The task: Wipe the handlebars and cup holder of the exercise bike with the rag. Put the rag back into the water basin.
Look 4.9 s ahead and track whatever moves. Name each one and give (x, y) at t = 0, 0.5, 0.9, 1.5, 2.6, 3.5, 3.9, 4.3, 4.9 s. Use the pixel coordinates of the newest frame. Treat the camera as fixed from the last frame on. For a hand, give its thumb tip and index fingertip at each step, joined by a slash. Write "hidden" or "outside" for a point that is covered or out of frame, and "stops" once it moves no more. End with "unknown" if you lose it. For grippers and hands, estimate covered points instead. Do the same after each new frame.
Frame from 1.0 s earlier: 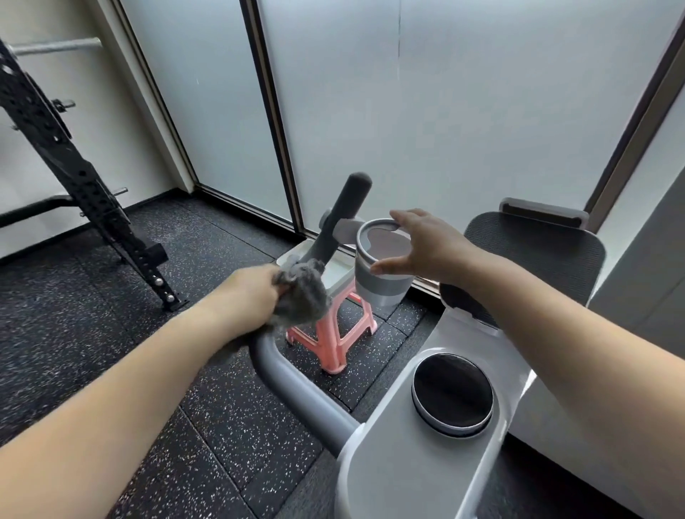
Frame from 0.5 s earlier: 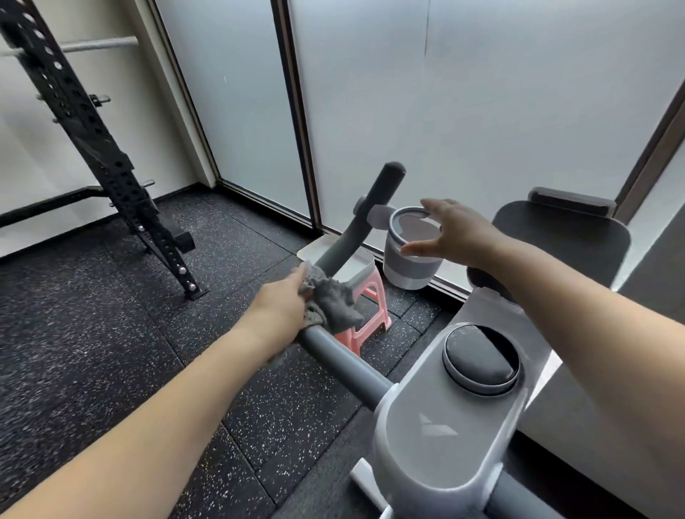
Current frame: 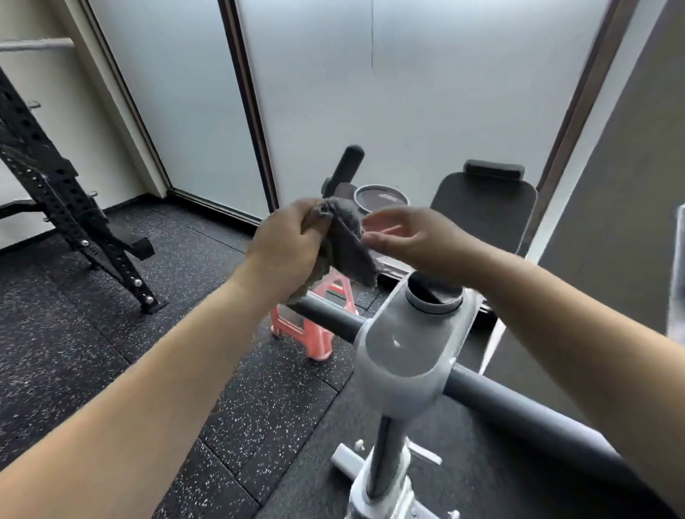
gray cleaning rag: (342, 240) (568, 305) outside hidden hidden hidden hidden hidden hidden
left hand: (326, 211)/(337, 205) (534, 272)/(534, 270) outside unknown
right hand: (356, 243)/(355, 227) (684, 260)/(656, 275) outside unknown

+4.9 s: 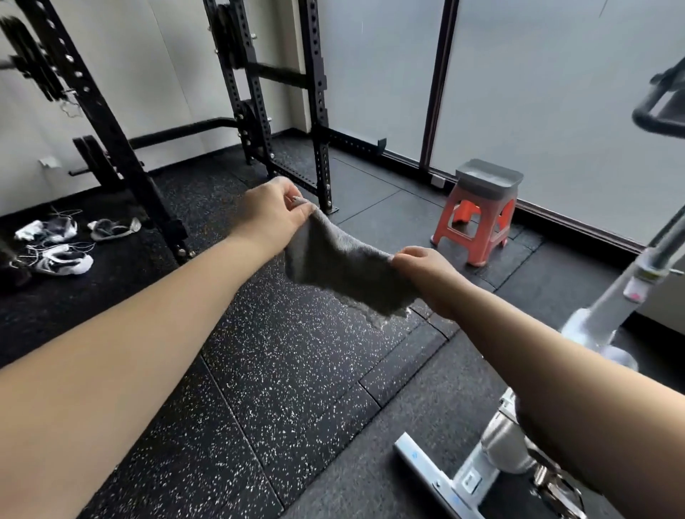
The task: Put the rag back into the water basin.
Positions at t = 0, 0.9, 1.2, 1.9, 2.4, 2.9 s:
gray cleaning rag: (345, 268) (369, 159) (403, 129) (448, 103) (483, 117) (496, 141)
left hand: (312, 203)/(300, 204) (364, 138)/(368, 137) (396, 117)/(408, 100) (441, 96)/(451, 87) (475, 116)/(485, 105) (487, 143)/(494, 134)
right hand: (390, 263)/(389, 270) (379, 150)/(374, 139) (421, 116)/(429, 117) (459, 105)/(461, 93) (488, 120)/(498, 114) (497, 144)/(509, 140)

